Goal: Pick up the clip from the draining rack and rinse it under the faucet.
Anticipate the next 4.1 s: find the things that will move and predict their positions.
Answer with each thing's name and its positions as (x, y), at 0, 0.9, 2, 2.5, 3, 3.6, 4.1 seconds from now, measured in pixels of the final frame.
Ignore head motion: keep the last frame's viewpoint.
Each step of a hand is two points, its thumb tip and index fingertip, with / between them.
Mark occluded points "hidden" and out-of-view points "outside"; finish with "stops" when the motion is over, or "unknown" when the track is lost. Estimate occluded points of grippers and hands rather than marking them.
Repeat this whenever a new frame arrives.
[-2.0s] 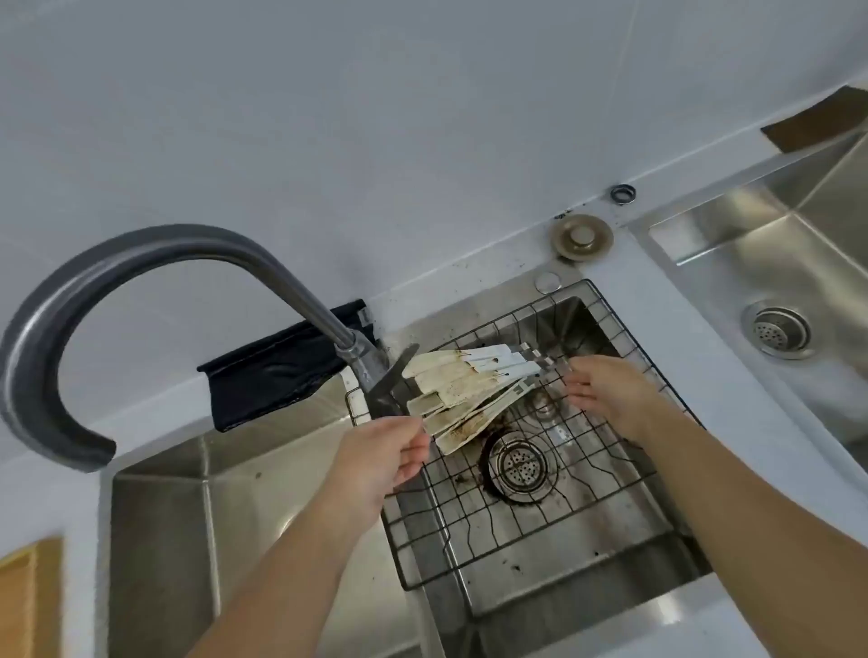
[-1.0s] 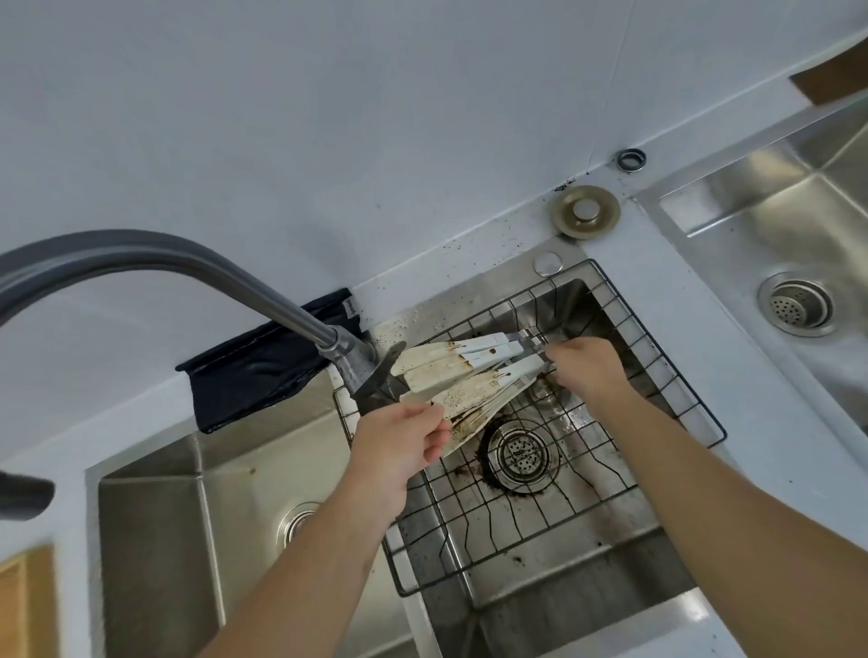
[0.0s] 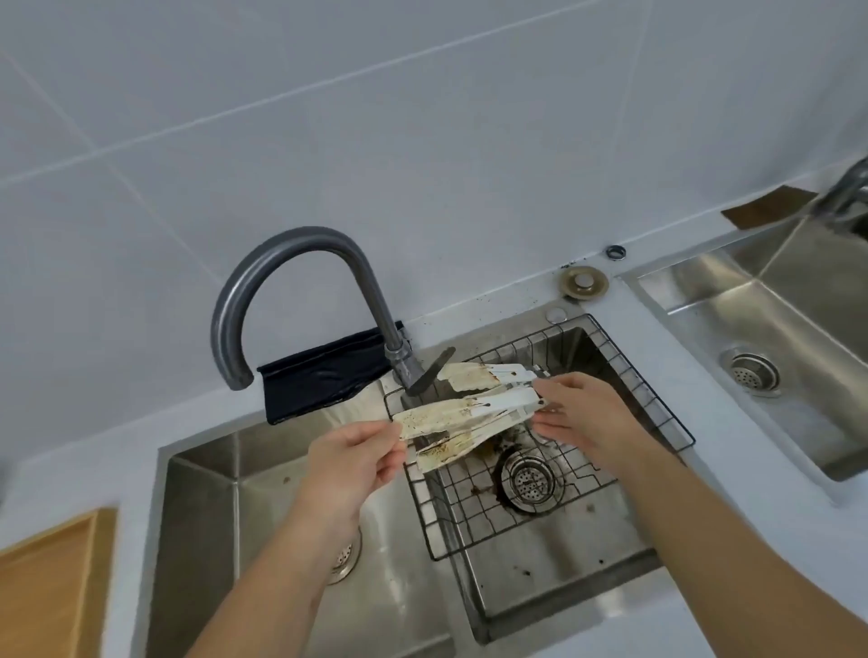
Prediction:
white tongs with metal hinge: (472, 417) (251, 501) (224, 493) (244, 486) (253, 483) (248, 492) (239, 491)
gray faucet lever handle: (433, 372) (433, 372) (433, 372) (433, 372) (427, 370) (420, 379) (414, 383)
left hand: (400, 429)/(402, 432) (179, 493)/(185, 492) (267, 491)/(279, 487) (282, 483)/(284, 482) (281, 483)/(288, 480) (276, 492)/(282, 488) (271, 491)/(277, 487)
right hand: (528, 386)/(536, 391) (335, 465)/(340, 465) (288, 512)/(301, 504) (325, 471)/(341, 451) (437, 347)/(447, 343) (449, 362)/(450, 371) (450, 365)/(453, 377)

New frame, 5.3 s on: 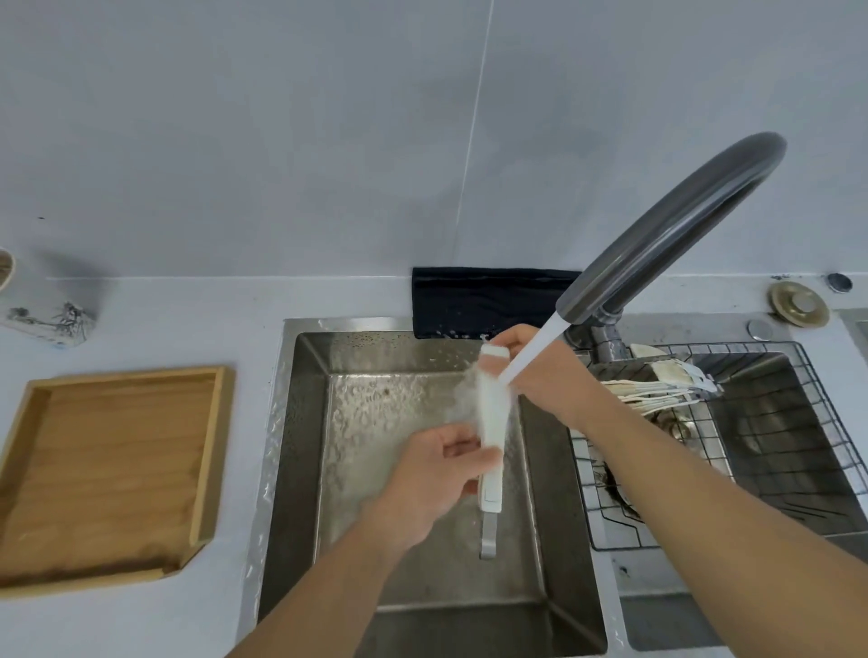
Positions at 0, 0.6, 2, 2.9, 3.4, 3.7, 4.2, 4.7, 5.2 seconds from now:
white tongs with metal hinge: (492, 434) (487, 433) (455, 414) (469, 403) (465, 411) (460, 413) (449, 422) (441, 418) (437, 409)
left hand: (498, 455)/(498, 440) (495, 447)/(492, 435) (451, 476)/(446, 425) (460, 466)/(468, 446) (444, 473)/(452, 453) (434, 461)/(441, 445) (440, 476)/(444, 468) (423, 461)/(426, 453) (417, 444)/(416, 437)
right hand: (474, 361)/(485, 354) (465, 373)/(478, 345) (496, 375)/(485, 361) (517, 358)/(504, 370) (516, 392)/(495, 405) (479, 424)/(473, 401) (488, 403)/(482, 392) (452, 429)/(499, 413) (504, 378)/(491, 380)

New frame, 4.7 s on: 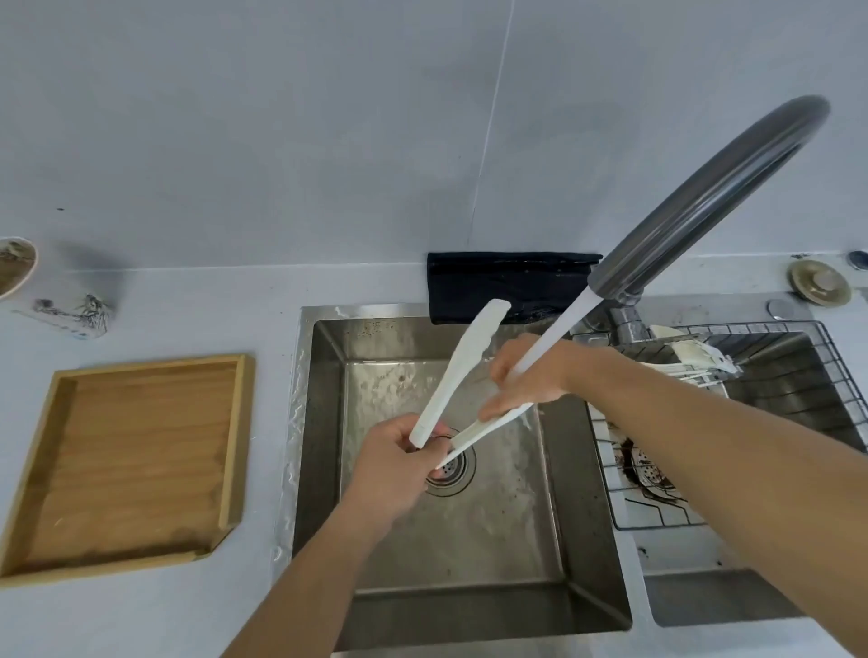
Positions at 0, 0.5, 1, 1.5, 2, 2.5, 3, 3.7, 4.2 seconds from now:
white tongs with metal hinge: (464, 400) (459, 392) (458, 395) (486, 408) (532, 430) (559, 430) (553, 416) (546, 415) (543, 434)
left hand: (446, 443)/(450, 435) (440, 426)/(440, 420) (444, 435)/(443, 430) (490, 432)/(481, 413) (533, 428)/(480, 332) (525, 339)/(518, 329) (570, 370)/(527, 311) (547, 363)/(530, 333) (529, 336)/(520, 324)
right hand: (475, 411)/(521, 395) (525, 361)/(512, 362) (511, 374)/(508, 359) (504, 397)/(522, 353) (557, 391)/(546, 386) (574, 400)/(565, 395) (530, 434)/(532, 409) (560, 410)/(535, 460) (563, 410)/(510, 454)

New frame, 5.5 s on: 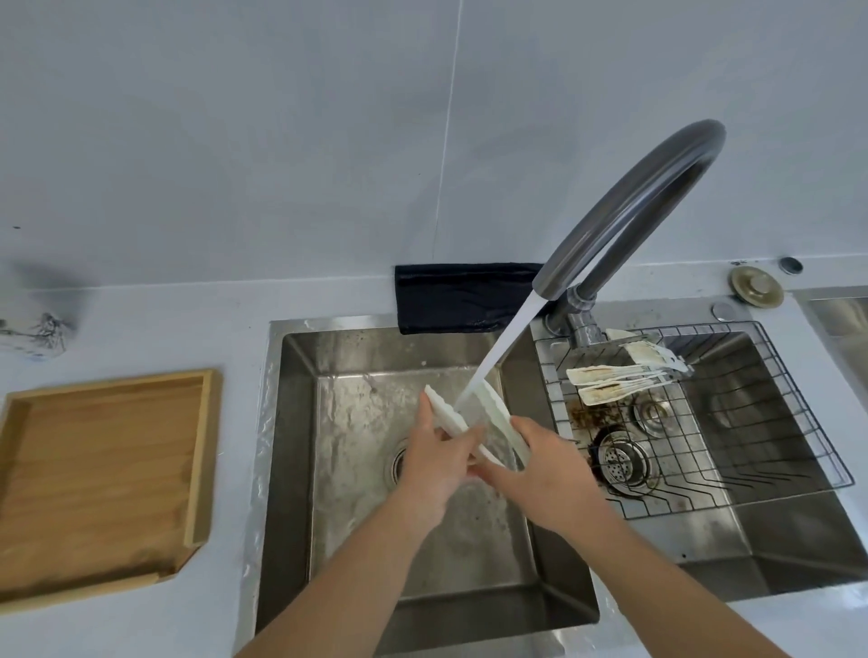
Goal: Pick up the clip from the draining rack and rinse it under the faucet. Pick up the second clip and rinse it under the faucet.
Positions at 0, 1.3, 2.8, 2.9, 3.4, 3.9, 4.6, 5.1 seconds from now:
white tongs with metal hinge: (486, 434) (456, 537) (463, 543) stops
white tongs with metal hinge: (624, 380) (624, 380) (624, 380) (624, 380) (624, 380) (624, 380) (637, 370) (642, 379)
left hand: (487, 428)/(439, 383) (446, 508)/(442, 476) (446, 530)/(444, 516) (444, 530)/(443, 516) (479, 495)/(485, 491) (589, 421)/(592, 419) (638, 355)/(637, 362) (643, 368)/(646, 375)
right hand: (464, 456)/(491, 428) (482, 541)/(478, 535) (498, 527)/(490, 537) (502, 528)/(494, 537) (598, 491)/(573, 496) (708, 401)/(675, 406) (699, 365)/(692, 370) (705, 369)/(703, 375)

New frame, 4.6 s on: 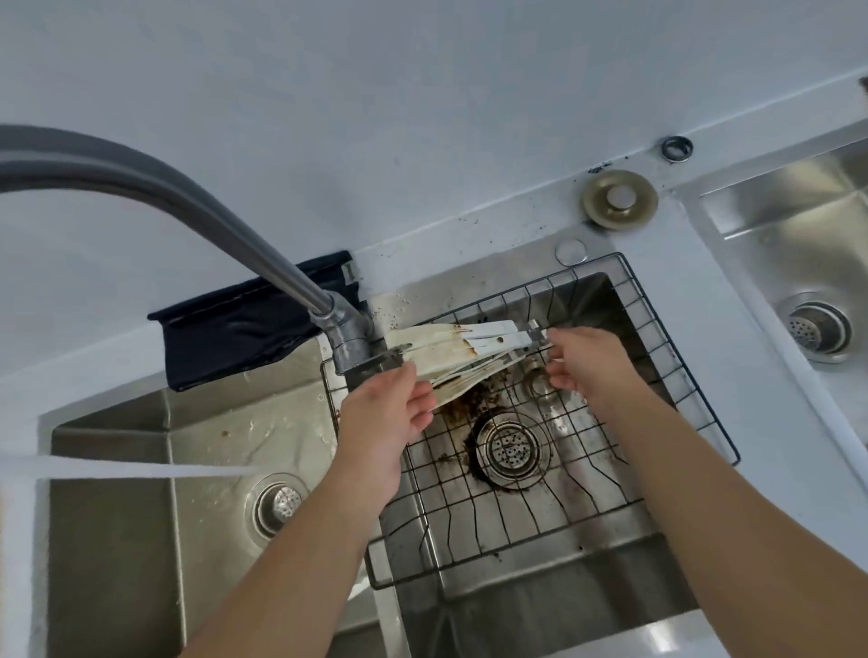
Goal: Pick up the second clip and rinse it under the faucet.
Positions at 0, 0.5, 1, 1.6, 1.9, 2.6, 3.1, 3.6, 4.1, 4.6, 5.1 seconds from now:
white tongs with metal hinge: (475, 355) (476, 368) (478, 409) (374, 500) (295, 527) (237, 496) (232, 478) (221, 467) (224, 464) (233, 465) (243, 465)
left hand: (414, 365)/(420, 372) (415, 385)/(425, 391) (388, 442)/(400, 451) (223, 521)/(234, 526) (141, 524)/(148, 530) (119, 500)/(133, 466) (195, 522)/(176, 438) (156, 436)/(157, 415) (180, 441)/(164, 413) (203, 478)/(180, 420) (207, 465)/(200, 429)
right hand: (547, 332)/(548, 337) (552, 337)/(554, 343) (556, 372)/(556, 381) (450, 487)/(438, 496) (312, 570)/(318, 568) (221, 567)/(224, 547) (229, 534)/(225, 527) (200, 534)/(197, 529) (172, 518)/(168, 496) (178, 521)/(170, 500) (181, 511)/(172, 497)

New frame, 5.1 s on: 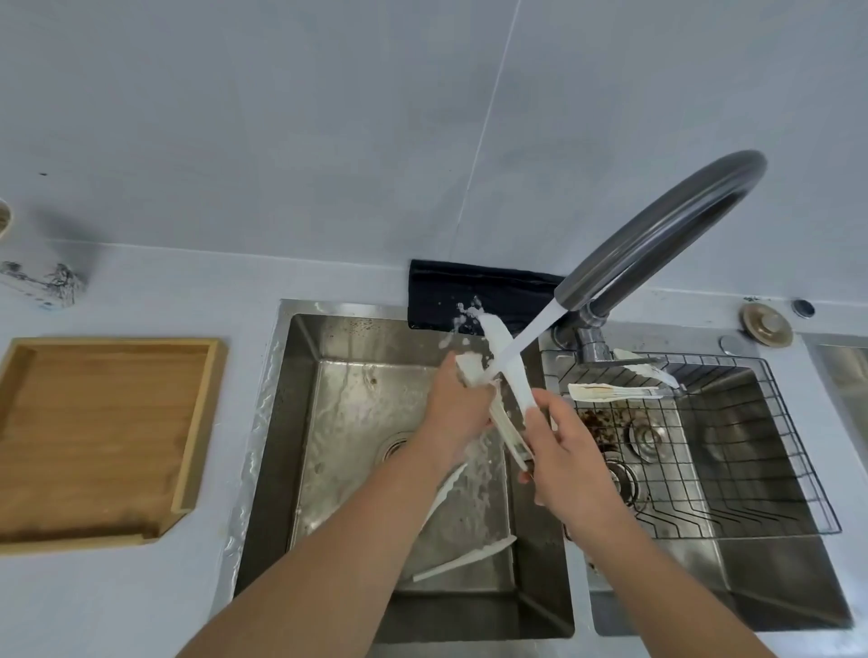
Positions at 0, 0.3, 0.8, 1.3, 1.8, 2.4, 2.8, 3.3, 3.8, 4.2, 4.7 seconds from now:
white tongs with metal hinge: (511, 400) (496, 391) (488, 407) (503, 414) (527, 421) (493, 407) (501, 403) (495, 411) (508, 425) (506, 420) (501, 386)
left hand: (487, 390)/(486, 360) (470, 376)/(463, 360) (443, 376)/(443, 384) (463, 385)/(463, 374) (485, 367)/(479, 349) (460, 326)/(469, 337) (527, 392)/(468, 309) (457, 324)/(461, 332) (528, 381)/(494, 318) (472, 316)/(488, 322) (488, 410)/(473, 360)
right hand: (528, 409)/(509, 398) (511, 406)/(500, 385) (499, 429)/(489, 410) (526, 425)/(507, 411) (552, 422)/(535, 416) (503, 417)/(492, 442) (492, 418)/(490, 439) (491, 446)/(494, 454) (504, 456)/(492, 449) (515, 468)/(499, 450) (506, 442)/(493, 430)

